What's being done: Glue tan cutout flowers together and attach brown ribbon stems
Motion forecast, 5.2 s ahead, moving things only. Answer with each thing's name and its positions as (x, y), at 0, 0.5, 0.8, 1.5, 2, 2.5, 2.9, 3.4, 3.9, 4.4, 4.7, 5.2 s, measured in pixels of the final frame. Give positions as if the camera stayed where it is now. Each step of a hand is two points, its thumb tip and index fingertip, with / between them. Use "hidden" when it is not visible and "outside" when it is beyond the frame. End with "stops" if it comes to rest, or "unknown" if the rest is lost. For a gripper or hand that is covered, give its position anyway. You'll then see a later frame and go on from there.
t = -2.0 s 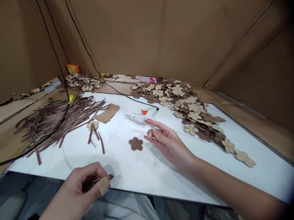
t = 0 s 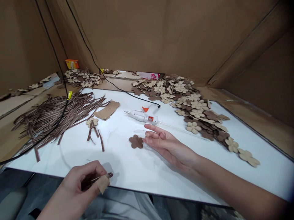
right hand: (148, 139)/(145, 126) (147, 136)/(145, 126) (147, 137)/(145, 127) (146, 138)/(145, 127) (151, 131)/(147, 126) (151, 127)/(146, 124) (150, 127)/(145, 125) (146, 143)/(143, 130) (148, 130)/(143, 126) (150, 128)/(146, 126) (150, 129)/(147, 127) (141, 147)/(136, 136)

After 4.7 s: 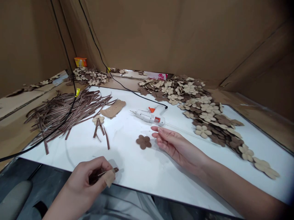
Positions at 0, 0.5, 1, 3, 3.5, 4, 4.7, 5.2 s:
tan and brown flower cutout: (143, 142) (143, 142) (141, 149) (136, 149) stops
white hot glue gun: (149, 117) (149, 117) (149, 117) (184, 155) (181, 157) (178, 160) (178, 159) (176, 158)
folded brown ribbon: (102, 174) (102, 173) (103, 174) (137, 174) stops
left hand: (114, 171)/(110, 179) (114, 170)/(110, 180) (115, 171)/(110, 180) (134, 174)/(137, 179) (133, 173)/(139, 177) (131, 172)/(142, 173) (130, 171)/(140, 175) (133, 173)/(137, 178)
right hand: (157, 130)/(154, 128) (147, 148)/(142, 136) (144, 138)/(144, 142) (181, 144)/(169, 142) unknown

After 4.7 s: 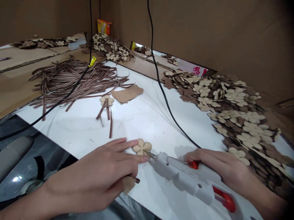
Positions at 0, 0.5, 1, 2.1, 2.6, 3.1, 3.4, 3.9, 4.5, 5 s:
white hot glue gun: (193, 180) (191, 177) (189, 174) (196, 164) (189, 145) (186, 137) (184, 133) (174, 133) (174, 131) (174, 131)
folded brown ribbon: (136, 180) (136, 180) (135, 178) (135, 178) (135, 178) (134, 175) (117, 164) (112, 156) (120, 140) (120, 142)
left hand: (129, 173)/(140, 182) (131, 176)/(134, 183) (130, 175)/(134, 183) (131, 175)/(136, 182) (130, 176)/(136, 183) (128, 171)/(132, 183) (124, 164)/(130, 171) (120, 155)/(124, 160) (130, 142)/(130, 145) (132, 143)/(130, 148)
right hand: (194, 160)/(188, 164) (196, 159)/(188, 164) (193, 162)/(190, 166) (197, 169)/(189, 168) (191, 163)/(194, 169) unknown

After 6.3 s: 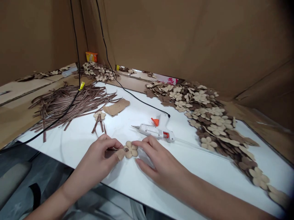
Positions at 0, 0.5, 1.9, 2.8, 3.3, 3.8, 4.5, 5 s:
tan and brown flower cutout: (130, 150) (130, 154) (130, 153) (128, 156) (128, 155) (128, 153) (128, 153) (129, 155)
folded brown ribbon: (114, 150) (114, 149) (130, 175) (129, 174) (126, 173) (110, 155) (120, 157) (118, 155)
left hand: (125, 149)/(124, 153) (123, 149)/(123, 152) (121, 172)/(127, 180) (124, 170)/(128, 180) (121, 170)/(131, 174) (123, 155)/(123, 159) (128, 157)/(126, 164) (127, 154)/(124, 161)
right hand: (140, 158)/(132, 145) (136, 163)/(136, 149) (140, 144)/(140, 151) (127, 147)/(128, 153) (165, 113)/(162, 123) unknown

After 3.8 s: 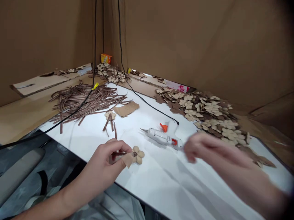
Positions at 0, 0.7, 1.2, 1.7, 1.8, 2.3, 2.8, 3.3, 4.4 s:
folded brown ribbon: (121, 154) (130, 157) (128, 155) (123, 150) (123, 151) (124, 150) (126, 149) (128, 149) (128, 149)
left hand: (133, 155)/(132, 159) (139, 158)/(135, 164) (138, 155)/(134, 161) (131, 152)/(130, 156) (131, 152)/(131, 156) (130, 152)/(131, 156) (132, 153)/(133, 157) (133, 152)/(132, 158) (136, 152)/(132, 158)

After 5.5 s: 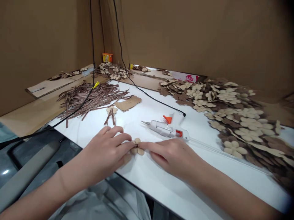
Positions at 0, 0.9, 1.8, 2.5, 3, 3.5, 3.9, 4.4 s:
folded brown ribbon: (132, 145) (127, 144) stops
left hand: (128, 151)/(135, 145) (125, 150)/(129, 147) (122, 154)/(128, 146) (132, 178)/(143, 163) (134, 178)/(145, 164) (133, 177)/(146, 164) (132, 176)/(144, 163) (120, 169)/(131, 162)

